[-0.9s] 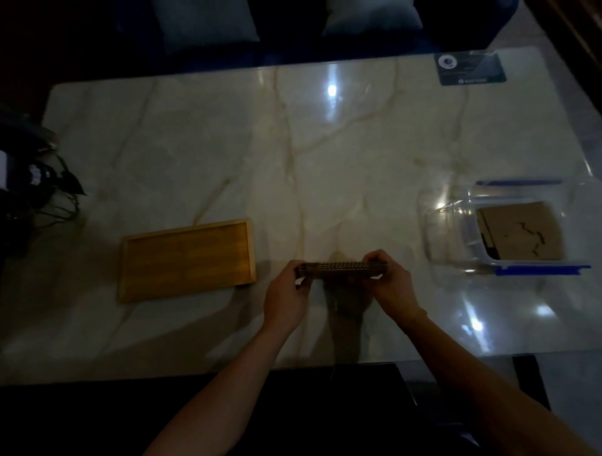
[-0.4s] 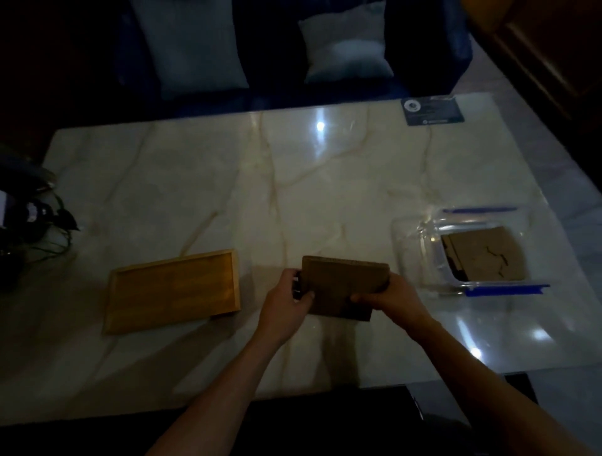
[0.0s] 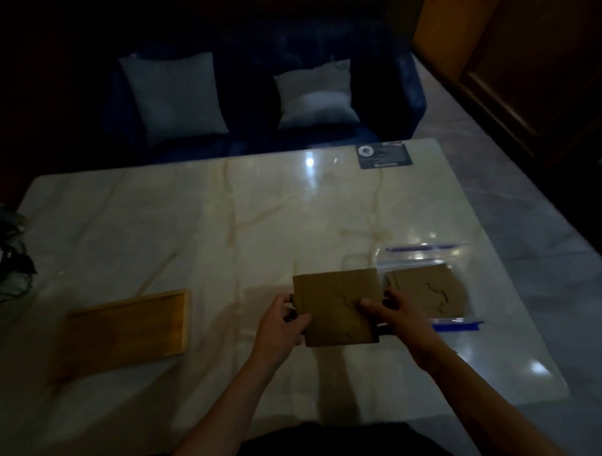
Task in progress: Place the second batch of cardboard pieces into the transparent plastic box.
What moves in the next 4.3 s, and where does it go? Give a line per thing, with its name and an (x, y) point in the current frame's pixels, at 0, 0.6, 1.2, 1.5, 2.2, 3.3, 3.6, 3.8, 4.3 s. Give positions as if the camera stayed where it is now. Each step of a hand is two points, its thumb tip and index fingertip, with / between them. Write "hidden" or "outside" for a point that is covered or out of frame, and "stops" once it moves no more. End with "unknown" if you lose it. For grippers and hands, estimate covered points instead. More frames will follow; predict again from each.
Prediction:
stack of brown cardboard pieces: (337, 307) (431, 289) (432, 281) (424, 289) (422, 295) (430, 292) (432, 296) (427, 297) (424, 292)
left hand: (308, 314)/(303, 302) (407, 295)/(396, 278) (417, 275)/(415, 267) (419, 281)/(400, 285) (419, 283)/(396, 287) (413, 286)/(385, 267) (445, 281)/(431, 262) (442, 277)/(428, 262) (434, 277)/(419, 258)
right hand: (362, 303)/(363, 292) (465, 276)/(464, 270) (457, 268)/(457, 262) (448, 280)/(449, 281) (444, 286)/(444, 289) (459, 292)/(459, 269) (453, 319)/(456, 289) (448, 316)/(454, 285) (442, 311)/(450, 276)

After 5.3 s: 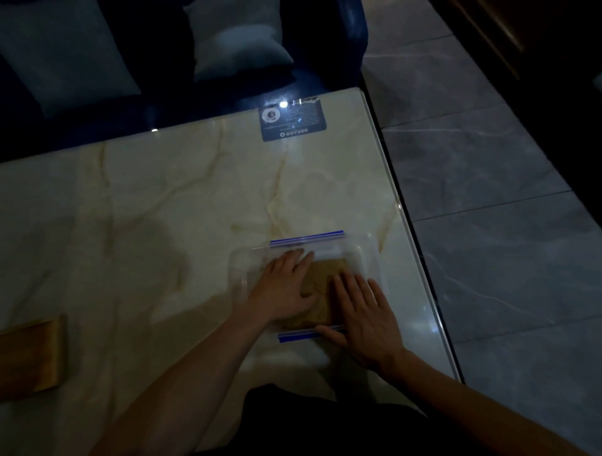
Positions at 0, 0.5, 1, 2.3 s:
left hand: (316, 296)/(311, 251) (299, 272)/(273, 258) (295, 283)/(294, 277) (305, 349)/(304, 299)
right hand: (316, 322)/(341, 282) (322, 283)/(339, 265) (326, 280)/(327, 274) (323, 347)/(325, 291)

